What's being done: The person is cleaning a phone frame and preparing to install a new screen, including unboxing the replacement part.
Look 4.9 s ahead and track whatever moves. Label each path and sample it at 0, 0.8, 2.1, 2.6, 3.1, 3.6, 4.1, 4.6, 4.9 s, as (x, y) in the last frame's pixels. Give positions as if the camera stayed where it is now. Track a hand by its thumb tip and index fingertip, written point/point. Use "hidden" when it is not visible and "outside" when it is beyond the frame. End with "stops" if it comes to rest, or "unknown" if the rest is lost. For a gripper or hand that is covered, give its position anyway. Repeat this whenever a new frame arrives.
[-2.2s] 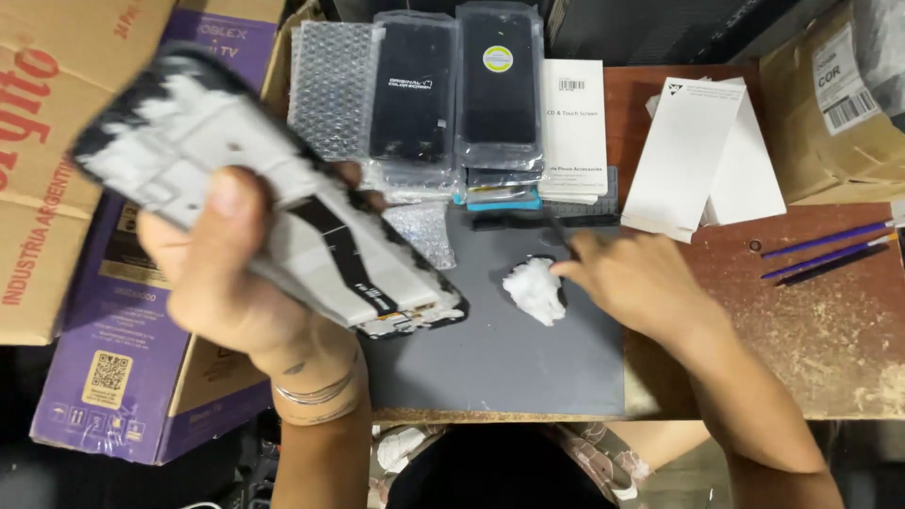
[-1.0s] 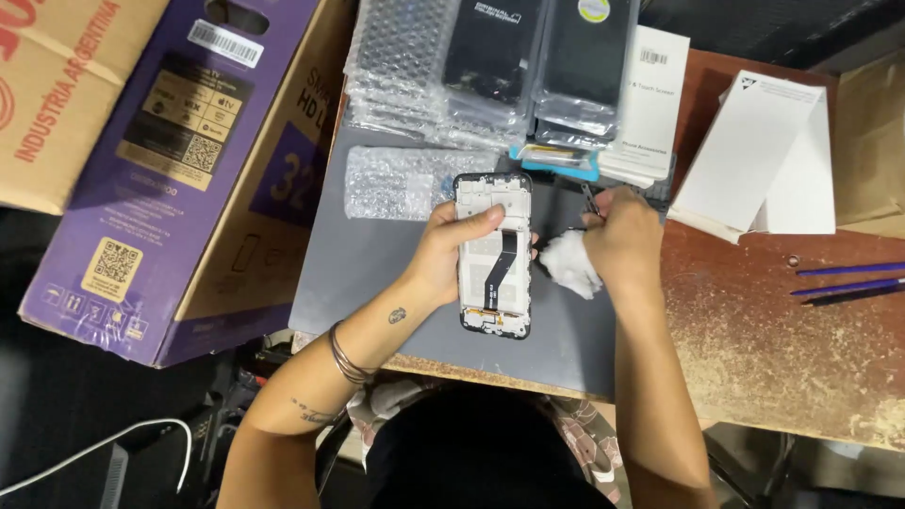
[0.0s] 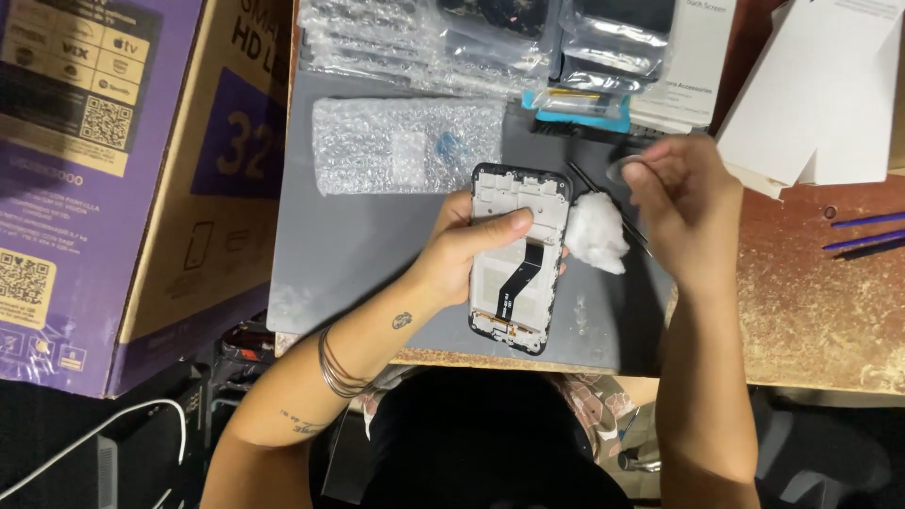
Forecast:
phone frame with black flex cable: (518, 259) (516, 246) (506, 237) (510, 233) stops
thin metal pry pick: (622, 170) (566, 245) (585, 296) (570, 289) (560, 315) (558, 318) (570, 315) (563, 313) (565, 323)
left hand: (540, 229)/(549, 211) (522, 213)/(532, 204) (511, 204)/(525, 193) (516, 207)/(531, 202) (505, 200)/(520, 195) (500, 196)/(515, 193) (507, 198)/(521, 194) stops
right hand: (626, 170)/(644, 161) (576, 255)/(586, 233) (589, 311)/(614, 280) (579, 304)/(597, 274) (571, 319)/(590, 312) (567, 320)/(585, 314) (571, 319)/(592, 312) (572, 317)/(588, 320) (577, 328)/(595, 328)

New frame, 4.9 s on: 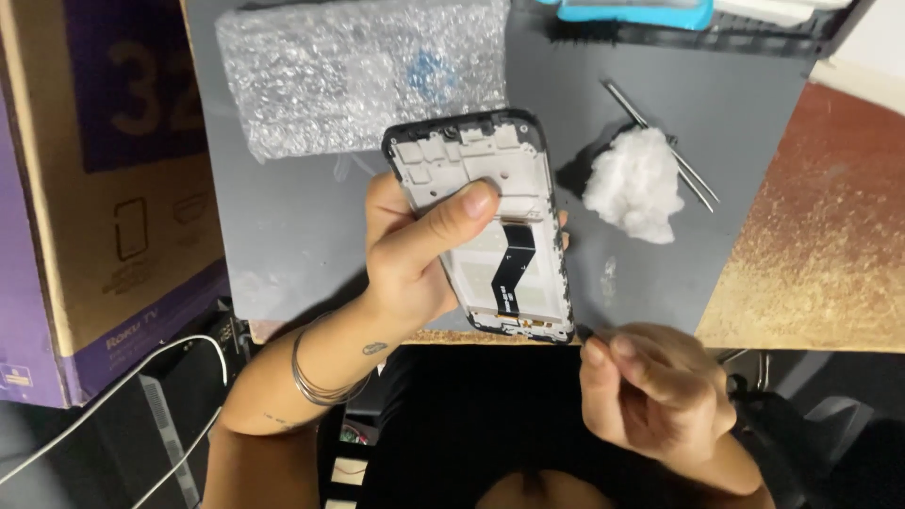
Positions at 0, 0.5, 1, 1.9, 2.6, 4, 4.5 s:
phone frame with black flex cable: (491, 230) (504, 240) (544, 274) (539, 255) (560, 256) (517, 251) (500, 257)
thin metal pry pick: (583, 334) (594, 322) (629, 270) (663, 254) (666, 219) (721, 257) (721, 257)
left hand: (492, 196)/(523, 179) (506, 211)/(530, 193) (559, 241)/(572, 225) (568, 233)/(582, 190) (585, 228)/(597, 191) (510, 207)/(546, 198) (490, 211)/(529, 200)
right hand: (599, 338)/(624, 348) (601, 328)/(629, 328) (648, 264)/(690, 270) (651, 257)/(668, 268) (652, 221)/(671, 233) (678, 255)/(691, 202) (696, 75)/(714, 49)

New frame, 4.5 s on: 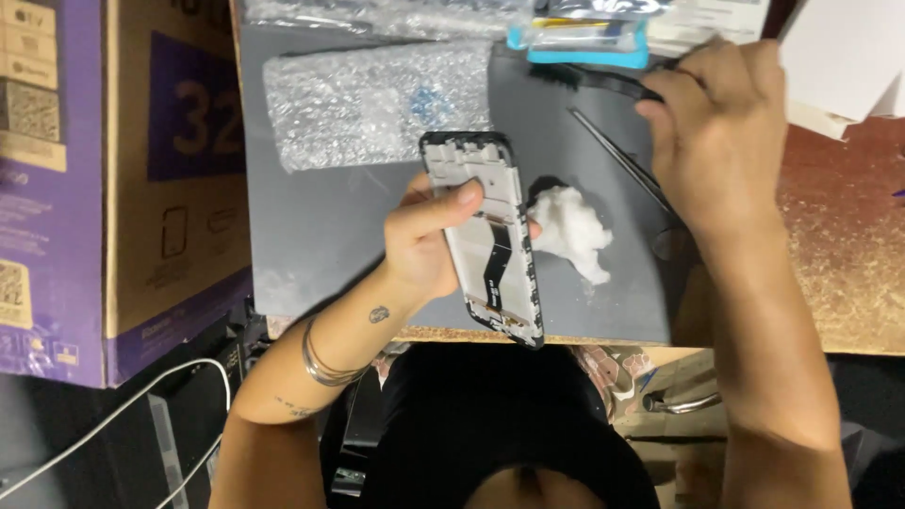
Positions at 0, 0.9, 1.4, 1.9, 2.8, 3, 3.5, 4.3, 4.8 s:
phone frame with black flex cable: (484, 238) (478, 239) (464, 227) (415, 204) (477, 239) (479, 240) (481, 230) (485, 232) (489, 236)
thin metal pry pick: (667, 245) (667, 245) (667, 245) (667, 245) (667, 245) (670, 247) (589, 319) (565, 296) (560, 301)
black cleaning brush: (622, 85) (583, 252) (601, 308) (650, 302) (581, 193) stops
left hand: (474, 198)/(507, 193) (458, 202)/(475, 177) (446, 195)/(468, 190) (383, 170)/(409, 182) (462, 196)/(494, 205) (462, 199)/(491, 200) (462, 194)/(473, 171) (473, 205)/(477, 198) (481, 206)/(471, 227)
right hand: (633, 97)/(649, 79) (636, 282)/(625, 263) (622, 325)/(626, 303) (657, 328)/(658, 322) (660, 254)/(701, 226) (664, 258)/(703, 237) (616, 347)/(638, 324) (578, 336)/(601, 324) (589, 344)/(611, 339)

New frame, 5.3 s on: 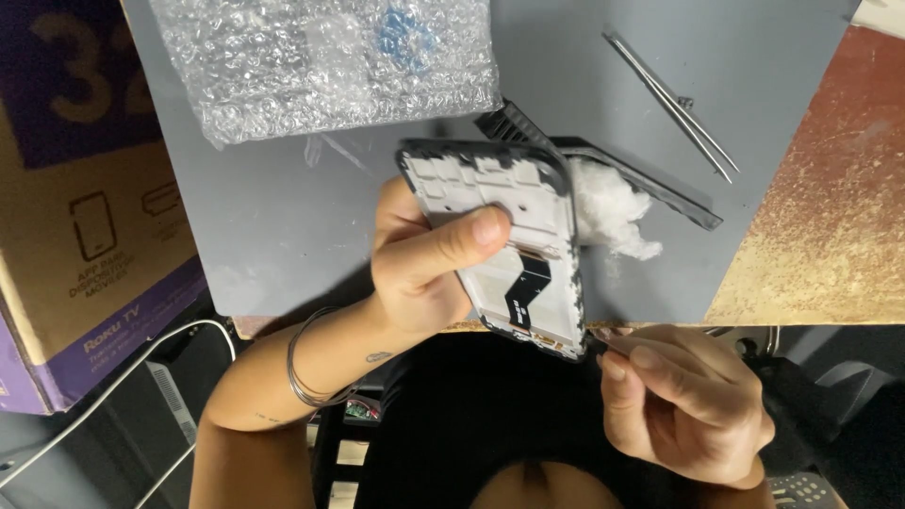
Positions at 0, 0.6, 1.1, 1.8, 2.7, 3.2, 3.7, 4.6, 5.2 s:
phone frame with black flex cable: (502, 252) (521, 251) (508, 238) (578, 282) (550, 398) (514, 348) (650, 376) (547, 292) (508, 264)
thin metal pry pick: (597, 346) (604, 305) (601, 301) (684, 287) (639, 337) (629, 422) (867, 447) (645, 391) (646, 354)
left hand: (494, 217)/(503, 213) (524, 220)/(534, 208) (509, 204)/(512, 193) (591, 275)/(620, 235) (550, 329)/(648, 312) (435, 246)/(548, 250) (494, 381)/(579, 369) (525, 245)/(505, 203) (471, 236)/(416, 172)
right hand: (616, 359)/(638, 350) (618, 325)/(647, 322) (608, 322)/(629, 314) (674, 306)/(703, 292) (649, 317)/(669, 304) (665, 385)/(673, 375) (791, 390)/(817, 385) (626, 386)/(650, 368) (633, 368)/(662, 357)

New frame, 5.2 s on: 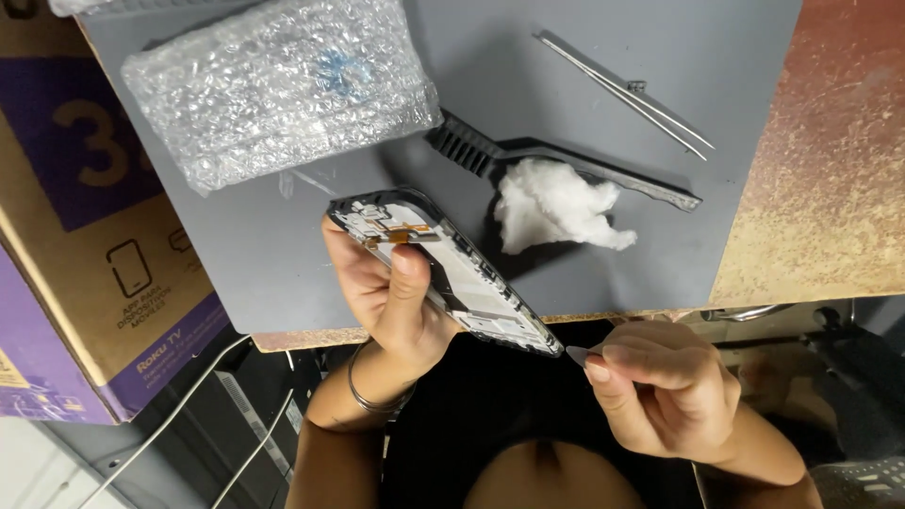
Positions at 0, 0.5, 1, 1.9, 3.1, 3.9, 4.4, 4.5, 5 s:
phone frame with black flex cable: (450, 276) (460, 265) (446, 255) (446, 251) (476, 256) (509, 313) (513, 315) (530, 325) (553, 353)
thin metal pry pick: (578, 355) (569, 334) (593, 321) (581, 312) (575, 320) (606, 374) (594, 369) (601, 359) (638, 340)
left hand: (405, 255)/(358, 200) (421, 245)/(387, 213) (402, 237)/(372, 201) (414, 237)/(381, 209) (461, 244)/(420, 218) (482, 288)/(451, 245) (491, 296)/(454, 253) (512, 305)/(474, 261) (534, 338)/(506, 293)
right hand: (594, 364)/(617, 353) (581, 344)/(607, 351) (597, 327)/(611, 344) (588, 320)/(602, 326) (579, 321)/(605, 348) (631, 384)/(649, 376) (608, 380)/(630, 384) (619, 372)/(642, 376) (654, 364)/(669, 361)

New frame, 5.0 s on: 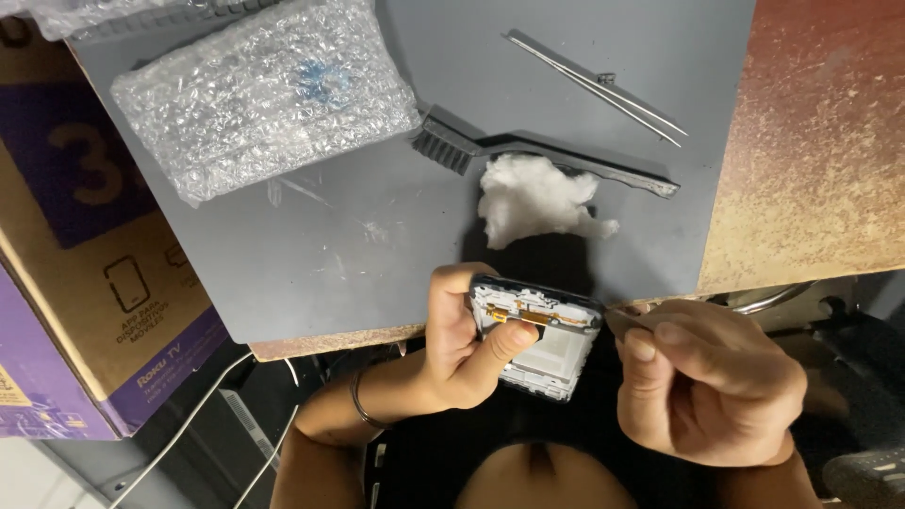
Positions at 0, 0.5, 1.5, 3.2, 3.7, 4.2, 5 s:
phone frame with black flex cable: (537, 339) (522, 334) (408, 312) (503, 353) (493, 350) (487, 331) (388, 346)
thin metal pry pick: (619, 322) (625, 310) (521, 125) stops
black cleaning brush: (546, 151) (546, 151) (564, 224) hidden (715, 157) (617, 416) (649, 347)
left hand: (518, 326)/(489, 284) (506, 328)/(476, 284) (369, 274)/(358, 235) (497, 315)/(525, 236) (498, 317)/(511, 267) (470, 286)/(473, 256) (339, 323)/(427, 260)
right hand: (634, 342)/(646, 337) (651, 307)/(653, 322) (595, 264)/(591, 218) unknown

